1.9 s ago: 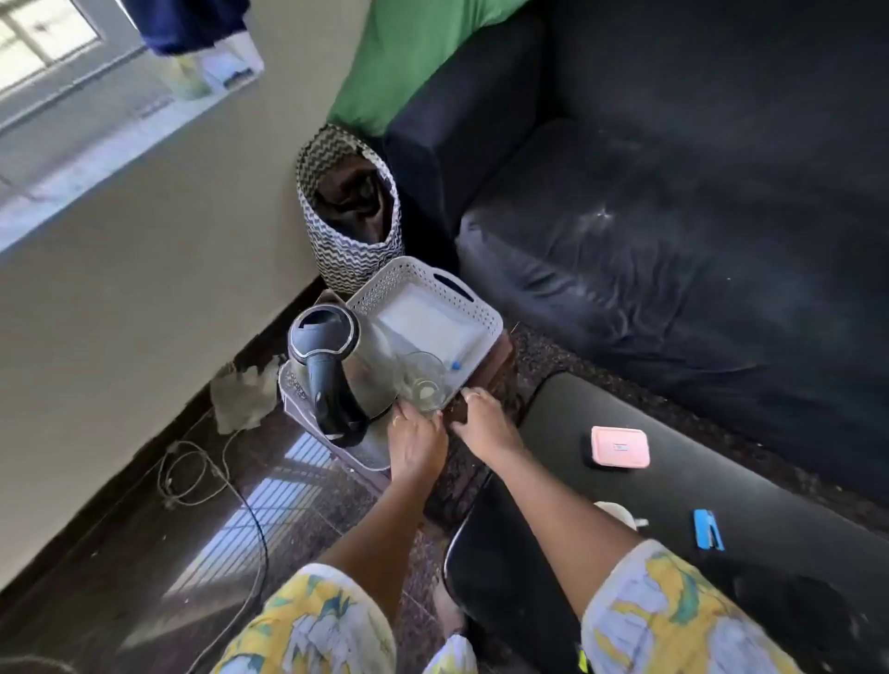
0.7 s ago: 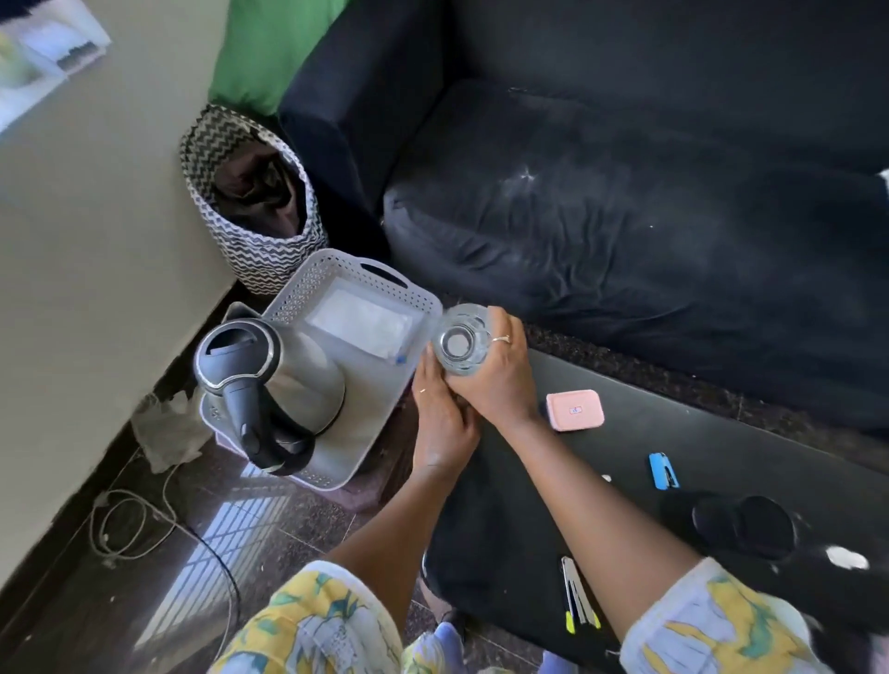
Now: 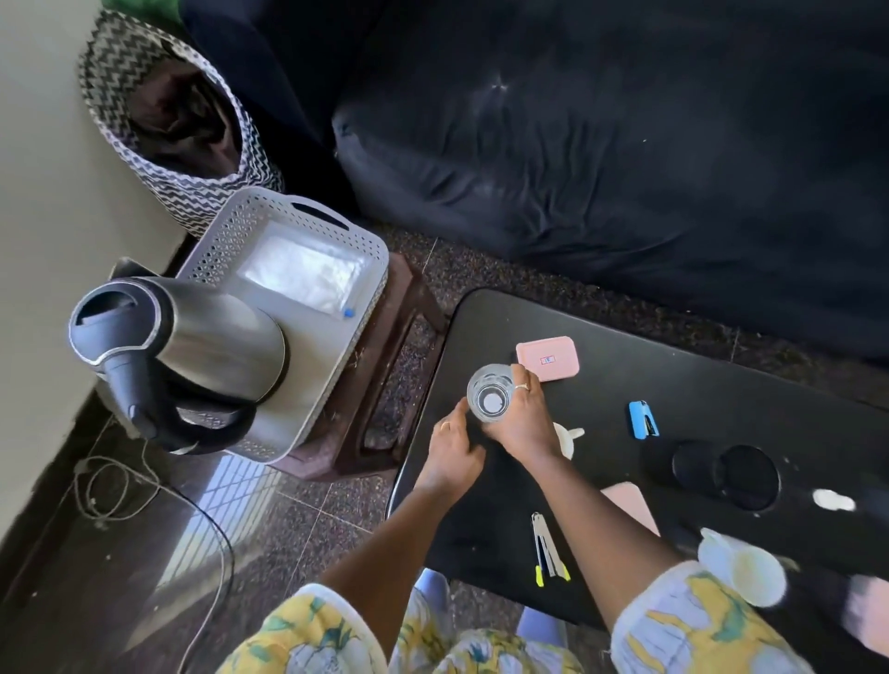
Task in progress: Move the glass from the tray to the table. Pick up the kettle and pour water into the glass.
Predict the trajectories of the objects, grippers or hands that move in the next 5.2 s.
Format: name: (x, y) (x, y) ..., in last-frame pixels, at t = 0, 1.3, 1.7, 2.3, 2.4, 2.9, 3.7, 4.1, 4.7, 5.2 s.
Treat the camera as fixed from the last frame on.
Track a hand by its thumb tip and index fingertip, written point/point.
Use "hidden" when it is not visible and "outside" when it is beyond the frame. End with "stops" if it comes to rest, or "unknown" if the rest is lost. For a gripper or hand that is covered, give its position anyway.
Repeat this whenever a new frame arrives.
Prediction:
steel kettle with black handle: (181, 354) (181, 354) (176, 347) (195, 331) (204, 316) (454, 247) (623, 406) (611, 397) (613, 408) (611, 409)
left hand: (472, 453)/(465, 405) (246, 479)/(227, 461) (230, 453)/(198, 432) (218, 455)/(190, 436) (228, 446)/(204, 429) (385, 409)/(366, 384) (507, 433)/(461, 384) (511, 436)/(467, 377) (510, 430)/(469, 377) (507, 428)/(469, 378)
right hand: (478, 422)/(510, 369) (192, 445)/(220, 399) (146, 448)/(187, 426) (204, 388)/(228, 363) (224, 376)/(244, 350) (528, 310)/(532, 286) (673, 402)/(676, 392) (648, 407)/(659, 389) (642, 418)/(659, 397) (637, 419)/(653, 397)

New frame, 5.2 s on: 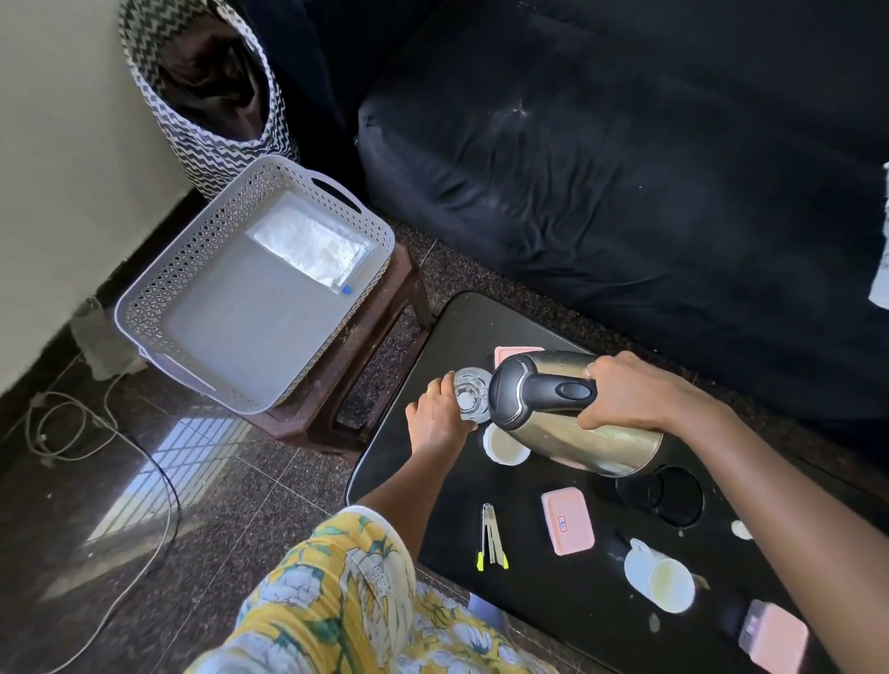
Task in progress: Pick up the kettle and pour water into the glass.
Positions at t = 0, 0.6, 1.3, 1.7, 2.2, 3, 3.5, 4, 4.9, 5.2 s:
steel kettle with black handle: (569, 411) (571, 413) (575, 416) (574, 414) (576, 418) (578, 422) (581, 422) stops
left hand: (475, 419)/(448, 369) (474, 420)/(449, 372) (475, 419)/(448, 369) (474, 420)/(447, 371) (472, 421)/(446, 382) (467, 419)/(444, 384) stops

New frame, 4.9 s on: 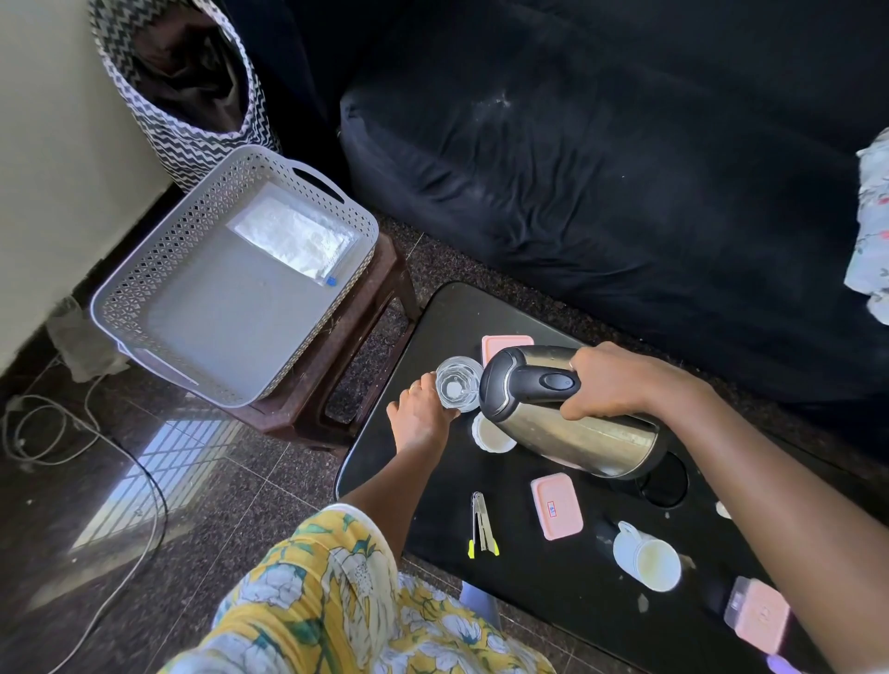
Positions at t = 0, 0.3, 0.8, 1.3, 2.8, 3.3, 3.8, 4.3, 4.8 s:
right hand: (570, 410)/(587, 400) (570, 410)/(588, 398) (567, 409)/(584, 396) (566, 407)/(579, 398) (563, 406)/(575, 401) (561, 406)/(570, 403) stops

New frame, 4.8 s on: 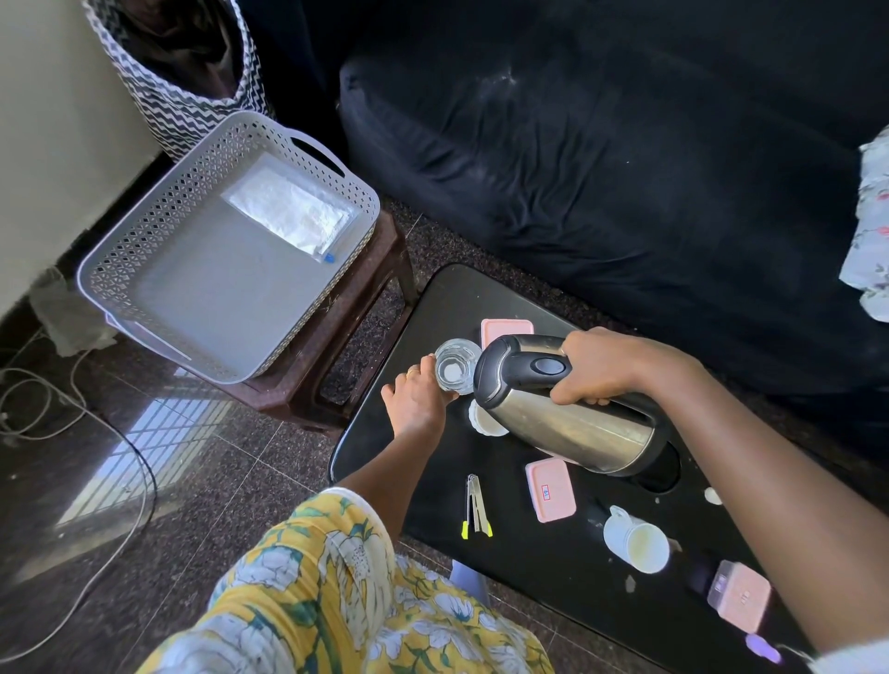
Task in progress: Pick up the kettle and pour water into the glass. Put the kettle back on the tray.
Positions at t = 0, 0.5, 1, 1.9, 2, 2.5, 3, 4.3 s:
steel kettle with black handle: (563, 403) (560, 404) (560, 406) (568, 414) (568, 409) (468, 310) (164, 233) (131, 251)
left hand: (454, 386)/(430, 361) (452, 387)/(429, 362) (453, 388)/(430, 364) (442, 382)/(436, 368) (436, 379)/(434, 366) (342, 349)/(347, 330) (142, 342)/(136, 320) (154, 369)/(129, 341)
right hand: (561, 394)/(572, 393) (559, 396)/(569, 393) (561, 395)/(572, 393) (612, 423)/(625, 420) (623, 426)/(642, 422) (550, 363)/(567, 355) (251, 284)/(252, 271) (120, 356)/(153, 319)

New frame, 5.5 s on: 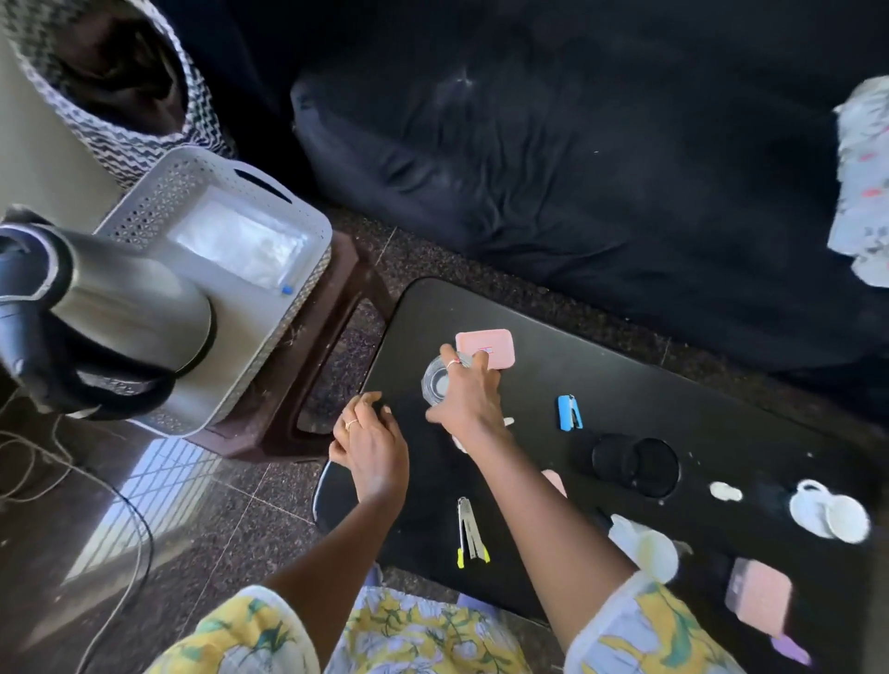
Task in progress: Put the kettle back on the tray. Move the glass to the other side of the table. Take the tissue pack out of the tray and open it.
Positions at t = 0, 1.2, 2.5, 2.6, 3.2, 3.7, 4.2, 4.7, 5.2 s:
clear drinking glass: (443, 381) (643, 395) (639, 398) (647, 401) stops
tissue pack with blue zip: (239, 240) (239, 240) (239, 240) (239, 240) (239, 240) (239, 240) (219, 233) (323, 199) (482, 332)
left hand: (379, 411)/(377, 397) (591, 410)/(590, 397) (587, 420)/(582, 403) (585, 414)/(582, 399) (390, 363)/(398, 339) (240, 277)/(216, 265) (251, 260)/(243, 264) (344, 262)/(328, 241) (496, 365)/(469, 349)
right hand: (434, 411)/(445, 348) (642, 417)/(666, 366) (635, 414)/(682, 371) (628, 406)/(667, 367) (413, 335)/(411, 319) (274, 249)/(276, 237) (267, 257)/(270, 233) (326, 209)/(331, 221) (499, 321)/(476, 339)

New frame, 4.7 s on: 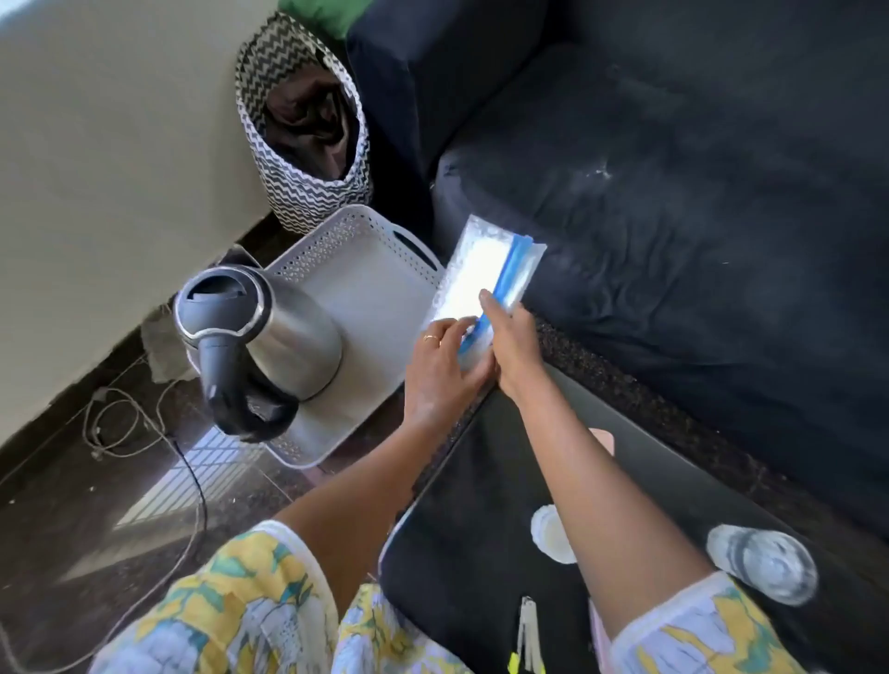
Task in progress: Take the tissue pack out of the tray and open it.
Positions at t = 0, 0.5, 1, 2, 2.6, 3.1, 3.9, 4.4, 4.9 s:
tissue pack with blue zip: (482, 285) (604, 444) (627, 500) (694, 522) (716, 558) (709, 561) (728, 590) (717, 577) (737, 575)
left hand: (487, 345)/(473, 321) (617, 487)/(587, 458) (609, 503)/(593, 502) (658, 525)/(649, 525) (694, 542)/(692, 539) (701, 535)/(697, 528) (703, 543)/(689, 532) (713, 551)/(696, 541) (717, 551)/(705, 540)
right hand: (481, 293)/(478, 301) (626, 439)/(590, 445) (631, 497)/(635, 497) (686, 550)/(665, 526) (717, 564)/(704, 542) (699, 564)/(700, 546) unknown

